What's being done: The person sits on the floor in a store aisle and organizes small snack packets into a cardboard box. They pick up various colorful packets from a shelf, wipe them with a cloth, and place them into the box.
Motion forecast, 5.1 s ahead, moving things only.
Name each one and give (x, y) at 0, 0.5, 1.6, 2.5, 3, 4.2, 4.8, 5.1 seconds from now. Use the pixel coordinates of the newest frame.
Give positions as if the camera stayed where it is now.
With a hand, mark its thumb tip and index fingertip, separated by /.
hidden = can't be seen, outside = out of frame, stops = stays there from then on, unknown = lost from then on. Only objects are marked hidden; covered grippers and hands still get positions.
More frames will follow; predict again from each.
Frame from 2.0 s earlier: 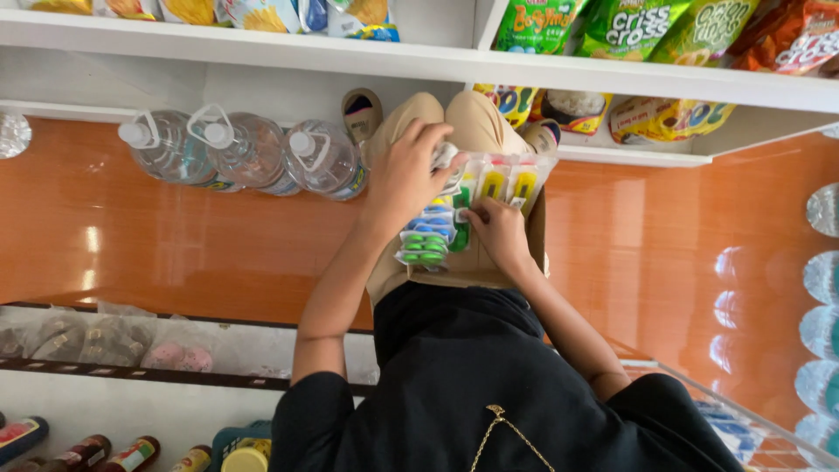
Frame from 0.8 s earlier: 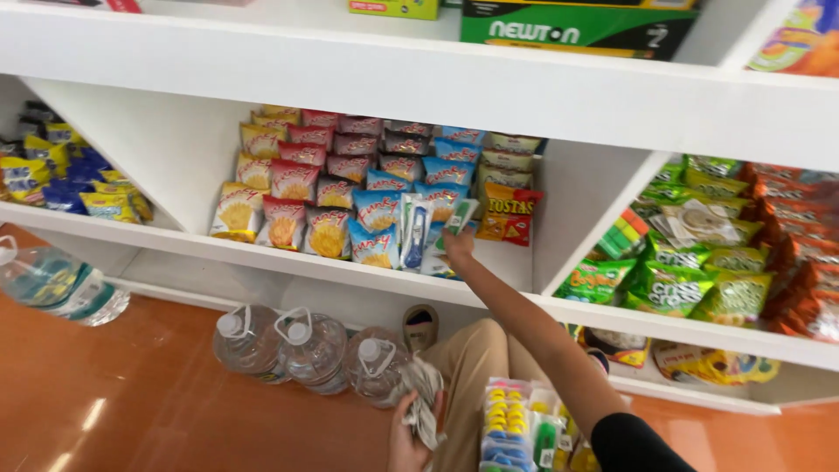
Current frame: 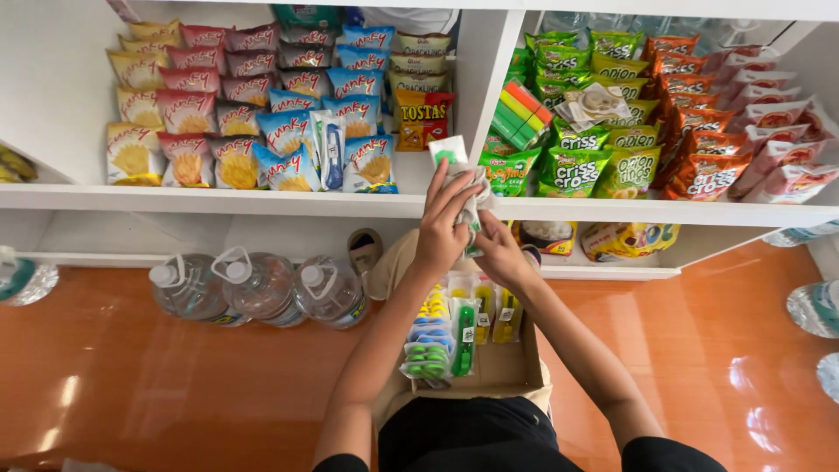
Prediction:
gray-white cloth: (475, 203) (420, 220) (427, 220) (393, 215) (406, 198) (349, 288) (332, 314) (319, 297)
green utility knife packet: (454, 177) (486, 203) (458, 215) (442, 235) (446, 253) (461, 309) stops
left hand: (461, 204)/(483, 186) (407, 218)/(407, 198) (435, 228)/(422, 206) (387, 216)/(394, 206) (404, 212)/(414, 225) (369, 269)/(356, 271) (336, 306)/(337, 299) (323, 290)/(323, 287)
right hand: (467, 233)/(464, 217) (491, 208)/(482, 183) (459, 236)/(463, 210) (466, 231)/(430, 233) (461, 268)/(449, 247) (444, 242)/(454, 243) (350, 159)/(370, 147) (363, 134)/(363, 132)

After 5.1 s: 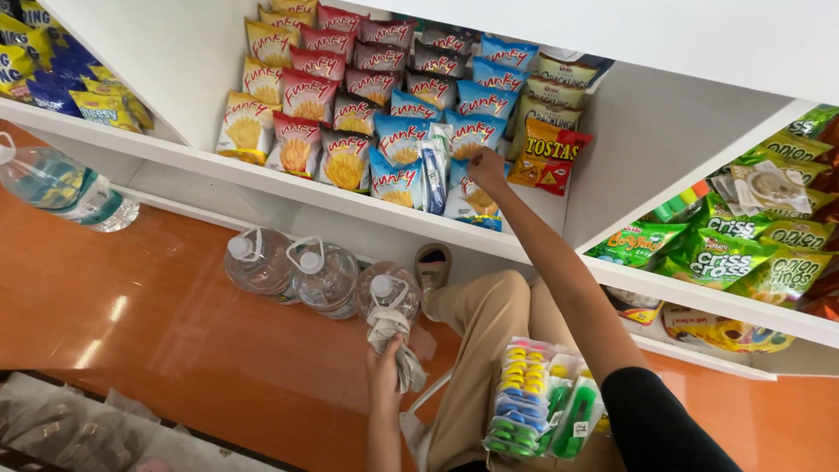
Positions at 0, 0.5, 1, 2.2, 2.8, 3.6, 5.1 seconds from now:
gray-white cloth: (393, 344) (422, 352) (406, 334) (561, 321) (459, 296) (553, 336) (517, 359)
green utility knife packet: (440, 151) (433, 156) (470, 135) (533, 283) (593, 362) (618, 402) (646, 440)
left hand: (400, 338)/(399, 331) (427, 350)/(427, 332) (405, 320)/(396, 307) (546, 321)/(561, 311) (464, 299)/(453, 277) (557, 348)/(560, 319) (535, 372)/(522, 345)
right hand: (471, 164)/(472, 162) (433, 173)/(445, 164) (466, 130)/(471, 136) (549, 326)/(536, 313) (580, 377)/(583, 310) (579, 408)/(574, 376) (530, 412)/(527, 373)

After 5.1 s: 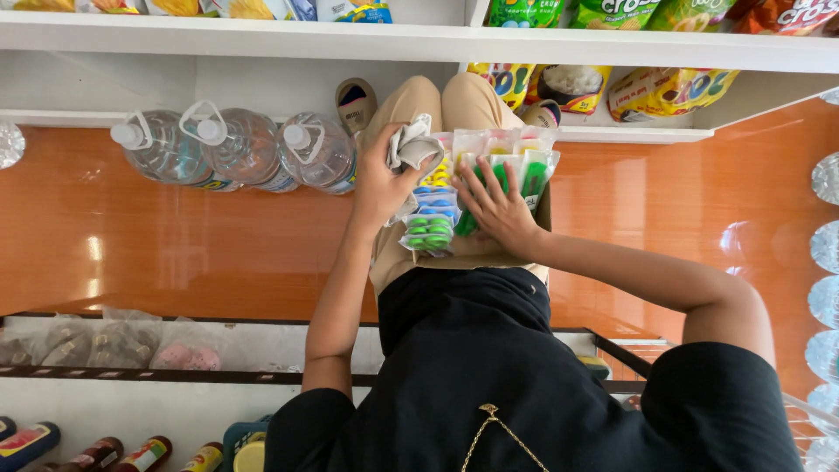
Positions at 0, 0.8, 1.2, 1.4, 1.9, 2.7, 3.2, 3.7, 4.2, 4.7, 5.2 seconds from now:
gray-white cloth: (414, 151) (359, 199) (344, 217) (338, 222) (299, 94) (379, 23) (472, 81) (423, 99) (404, 114) (378, 127) (332, 153)
blue utility knife packet: (304, 9) (304, 9) (304, 9) outside outside (471, 41) (469, 98) (452, 171) (444, 185) (438, 177) (438, 177)
left hand: (436, 158)/(416, 133) (356, 187)/(322, 174) (329, 211)/(331, 193) (322, 214)/(326, 195) (294, 84)/(267, 66) (380, 35)/outside (472, 80)/(479, 61) (422, 90)/(425, 70) (398, 106)/(401, 90) (372, 112)/(365, 99) (304, 133)/(329, 109)
right hand: (474, 219)/(452, 176) (450, 113)/(411, 67) (306, 10)/outside (301, 9)/outside (346, 2)/outside (492, 109)/(473, 62) (471, 130)/(451, 109) (452, 220)/(471, 206) (449, 221)/(467, 225) (461, 221)/(480, 228) outside

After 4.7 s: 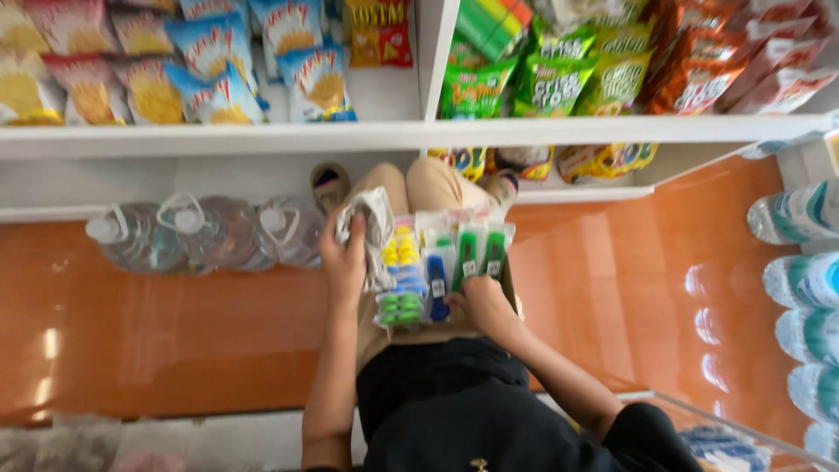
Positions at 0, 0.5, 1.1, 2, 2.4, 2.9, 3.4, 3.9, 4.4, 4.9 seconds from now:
gray-white cloth: (370, 229) (328, 253) (308, 248) (458, 142) (438, 239) (485, 236) (454, 280) (469, 280) (460, 275) (457, 252)
blue utility knife packet: (437, 285) (437, 285) (437, 285) (437, 285) (437, 285) (437, 285) (437, 285) (437, 285) (436, 236) (416, 219)
green, yellow and orange highlighter pack: (490, 20) (475, 16) outside (482, 173) (476, 207) (492, 236) (482, 276) (488, 269) (478, 264) (472, 222)
left hand: (364, 217)/(357, 206) (303, 237)/(324, 214) (303, 243)/(313, 211) (454, 156)/(450, 116) (449, 239)/(449, 230) (482, 246)/(482, 205) (439, 289)/(456, 237) (442, 285)/(449, 266) (431, 271)/(438, 260) (433, 245)/(434, 248)
right hand: (450, 301)/(470, 306) (483, 35)/(511, 30) (458, 21)/(476, 4) (477, 211)/(477, 183) (538, 193)/(484, 187) (518, 207)/(474, 198) (489, 314)/(475, 273) (483, 286)/(496, 265) (474, 275)/(483, 256) (472, 256)/(497, 236)

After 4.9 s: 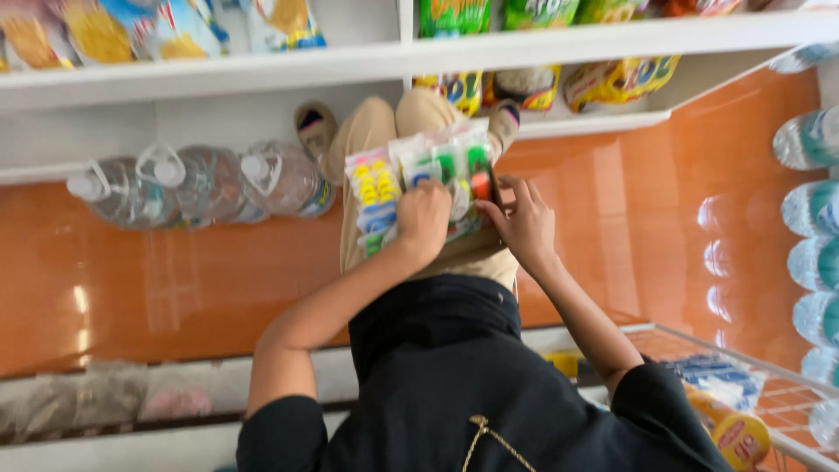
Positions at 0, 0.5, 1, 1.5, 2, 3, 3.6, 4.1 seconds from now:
gray-white cloth: (459, 201) (419, 193) (383, 189) (353, 150) outside (491, 132) (501, 92) (507, 189)
yellow, green and pink highlighter pack: hidden outside outside outside (503, 12) (523, 94) (518, 136) (520, 184)
left hand: (433, 194)/(434, 197) (421, 197)/(401, 182) (379, 178)/(366, 168) (341, 160)/(345, 124) (541, 32)/outside (483, 124)/(484, 90) (530, 106)/(512, 35) (487, 186)/(497, 173)
right hand: (475, 204)/(500, 180) outside outside outside (509, 71)/(520, 53) (574, 72)/(541, 49) (547, 134)/(519, 113) (518, 148)/(509, 126)

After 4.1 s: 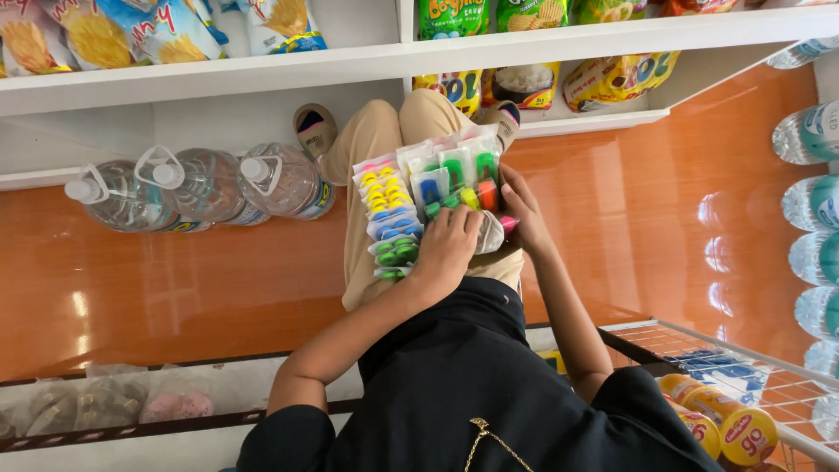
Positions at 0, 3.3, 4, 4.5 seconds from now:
gray-white cloth: (488, 232) outside (504, 62) (488, 82)
yellow, green and pink highlighter pack: (502, 227) (484, 242) stops
correction tape pack: hidden outside (538, 26) (520, 48)
left hand: (468, 227)/(477, 216) outside (480, 79)/outside (474, 100)/(493, 1)

